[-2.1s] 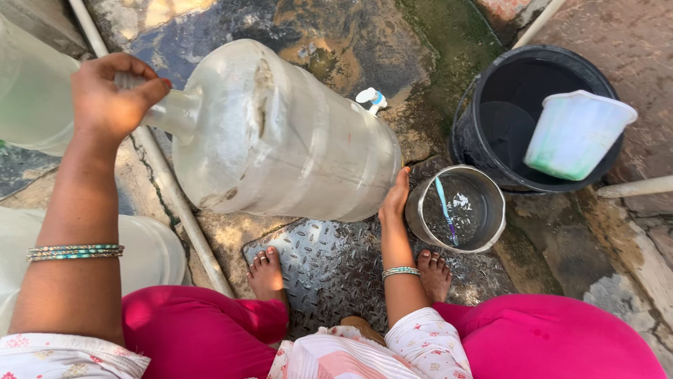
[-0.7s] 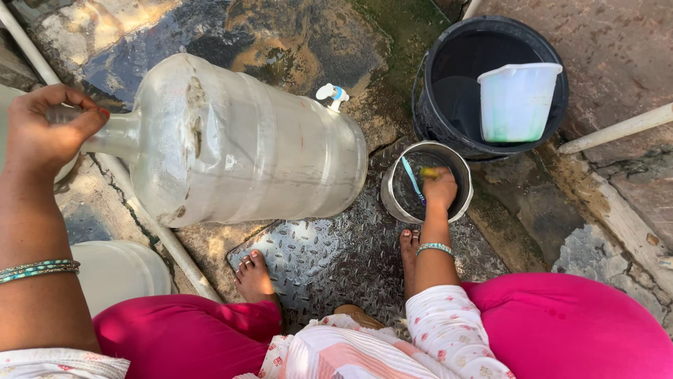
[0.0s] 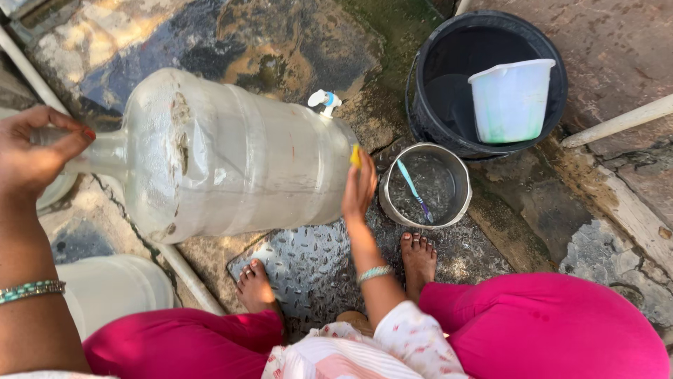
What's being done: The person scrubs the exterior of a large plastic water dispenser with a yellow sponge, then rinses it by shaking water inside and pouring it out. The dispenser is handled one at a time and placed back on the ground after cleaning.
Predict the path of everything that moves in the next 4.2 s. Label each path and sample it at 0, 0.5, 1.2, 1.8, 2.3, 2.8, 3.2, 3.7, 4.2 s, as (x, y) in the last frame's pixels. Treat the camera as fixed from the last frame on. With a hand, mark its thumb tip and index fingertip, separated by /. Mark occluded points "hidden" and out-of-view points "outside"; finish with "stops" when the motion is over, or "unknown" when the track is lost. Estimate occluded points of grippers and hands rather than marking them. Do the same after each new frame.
large clear plastic water dispenser with tap: (233, 158) (232, 147) (236, 144) (227, 149) (203, 156) (205, 172) (218, 171) (214, 154) (233, 145)
yellow sponge: (355, 157) (351, 167) (354, 155) (338, 151) (218, 75) (171, 134) (189, 199) (266, 182) (356, 145)
left hand: (88, 135)/(83, 135) (88, 127)/(83, 128) (100, 120)/(93, 113) (119, 119)/(103, 107) (128, 125)/(110, 109) (146, 127)/(121, 110) (146, 110)/(126, 107) (114, 127)/(100, 115) (105, 133)/(97, 126)
right hand: (355, 164)/(361, 148) (335, 190)/(350, 164) (331, 169)/(352, 145) (325, 169)/(345, 148) (226, 111)/(227, 72) (156, 194)/(163, 125) (172, 266)/(168, 200) (245, 239)/(268, 174) (352, 157)/(360, 134)

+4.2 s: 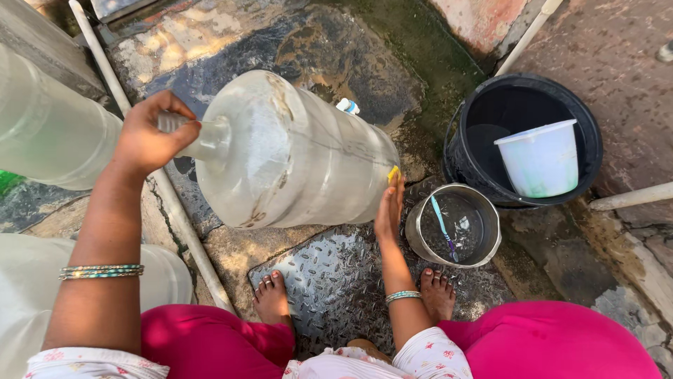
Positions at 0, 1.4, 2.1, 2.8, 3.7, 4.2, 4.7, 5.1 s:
large clear plastic water dispenser with tap: (292, 155) (292, 161) (281, 156) (278, 158) (277, 162) (274, 161) (281, 158) (281, 160)
yellow sponge: (393, 174) (306, 153) (304, 162) (392, 202) (457, 202) (446, 206) (467, 202) (325, 161)
left hand: (195, 128)/(188, 121) (194, 112)/(183, 113) (192, 110)/(178, 110) (183, 113)/(172, 111) (196, 106)/(182, 100) (182, 98)/(173, 105) (195, 112)/(182, 106) (198, 113)/(184, 106)
right hand: (389, 183)/(397, 165) (311, 215)/(312, 163) (304, 231)/(305, 176) (409, 200)/(393, 194) (456, 198)/(457, 184) (453, 210)/(454, 200) (468, 198)/(471, 193) (320, 190)/(337, 154)

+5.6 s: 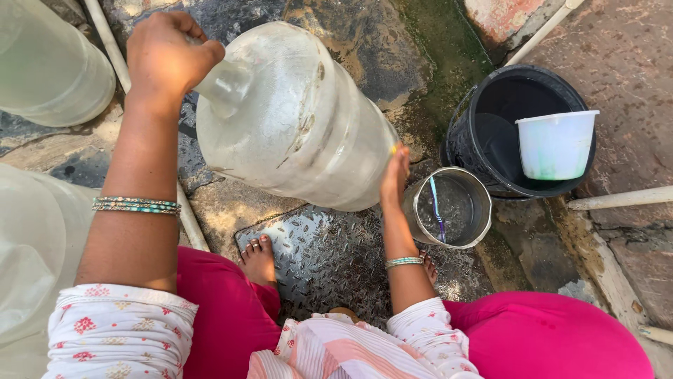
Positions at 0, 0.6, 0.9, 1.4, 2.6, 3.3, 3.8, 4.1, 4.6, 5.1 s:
large clear plastic water dispenser with tap: (294, 119) (297, 118) (299, 121) (302, 103) (320, 119) (319, 112) (314, 101) (302, 104) (302, 98) (294, 109)
yellow sponge: (394, 149) (393, 143) (323, 153) (309, 129) (251, 149) (317, 167) (339, 136) (398, 158) (372, 155) (392, 166)
left hand: (215, 49)/(198, 42) (214, 45)/(196, 37) (225, 46)/(205, 40) (233, 46)/(203, 21) (276, 58)/(248, 31) (278, 55)/(252, 28) (239, 54)/(220, 27) (212, 54)/(189, 41) (204, 49)/(185, 35) (189, 36)/(170, 34)
right hand: (405, 143)/(397, 141) (397, 145)/(402, 138) (303, 190)/(336, 149) (284, 172)/(316, 115) (230, 203)/(240, 153) (305, 193)/(308, 169) (316, 189)/(348, 144) (388, 158)/(401, 151) (350, 171)/(374, 156) (417, 176)/(387, 163)

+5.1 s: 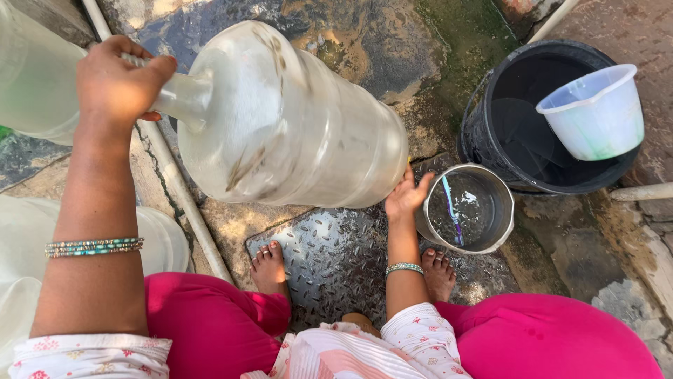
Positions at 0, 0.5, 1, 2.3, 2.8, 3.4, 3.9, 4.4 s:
large clear plastic water dispenser with tap: (286, 121) (285, 126) (285, 122) (289, 129) (287, 128) (291, 137) (291, 134) (280, 130)
yellow sponge: (407, 162) (288, 143) (338, 160) (320, 54) (328, 100) (327, 86) (326, 90) (301, 158)
left hand: (166, 64)/(149, 63) (164, 68)/(141, 72) (172, 63)/(144, 67) (208, 100)/(180, 69) (212, 93)/(186, 68) (217, 107)/(197, 76) (210, 101)/(192, 73) (215, 84)/(192, 67)
right hand: (434, 173)/(402, 159) (278, 208)/(304, 154) (307, 194)/(343, 167) (337, 71)/(336, 47) (314, 125)/(323, 84) (319, 147)/(332, 88) (315, 140)/(327, 86) (274, 217)/(304, 146)

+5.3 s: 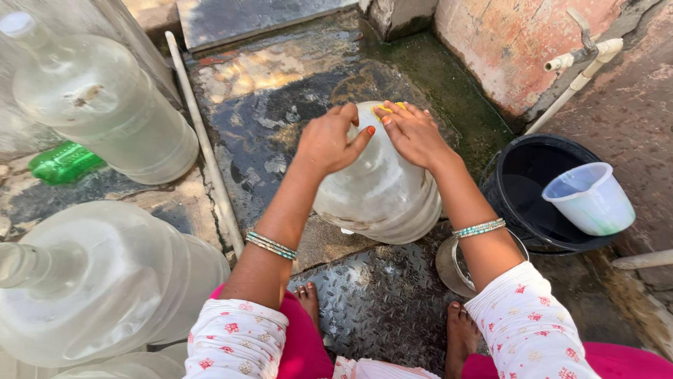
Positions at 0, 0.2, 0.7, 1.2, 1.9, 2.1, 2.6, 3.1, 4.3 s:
large clear plastic water dispenser with tap: (376, 177) (379, 173) (363, 166) (323, 174) (311, 183) (316, 178) (318, 174) (314, 177) (312, 172)
yellow sponge: (387, 108) (379, 147) (425, 190) (409, 194) (386, 199) (376, 224) (375, 215) hidden (381, 171)
left hand: (370, 132)/(352, 121) (361, 122)/(351, 121) (317, 125)/(317, 121) (218, 127)/(213, 126) (373, 176)/(369, 161) (373, 175)/(372, 162) (373, 170)/(371, 160) (373, 168)/(370, 157) (376, 153)/(375, 150)
right hand: (388, 120)/(381, 108) (355, 180)/(370, 141) (424, 203)/(429, 188) (401, 209)/(400, 207) (360, 223)/(389, 202) (359, 244)/(378, 219) (385, 214)/(367, 215) (390, 213)/(372, 215) (368, 192)/(378, 180)

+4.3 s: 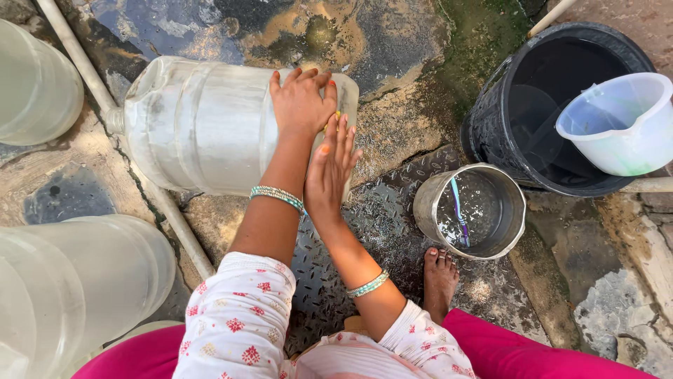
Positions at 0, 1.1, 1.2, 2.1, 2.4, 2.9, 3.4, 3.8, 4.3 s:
large clear plastic water dispenser with tap: (237, 128) (246, 150) (242, 163) (338, 186) (324, 182) (336, 171) (331, 161) (328, 157) (338, 174)
yellow sponge: (338, 117) (306, 167) (313, 172) (394, 136) (422, 123) (430, 155) (346, 164) (421, 133) (237, 142)
left hand: (329, 84)/(328, 75) (249, 112)/(213, 90) (241, 128)/(207, 99) (228, 166)/(244, 144) (220, 161)/(233, 138) (260, 165)/(239, 130) (252, 166)/(227, 134) (241, 169)/(214, 167) (251, 162)/(223, 144)
right hand: (320, 157)/(336, 129) (290, 210)/(305, 166) (288, 206)/(312, 163) (248, 199)/(242, 169) (395, 144)/(427, 111) (399, 179)/(429, 151) (354, 193)/(360, 166) (420, 139)/(443, 135) (244, 177)/(244, 144)

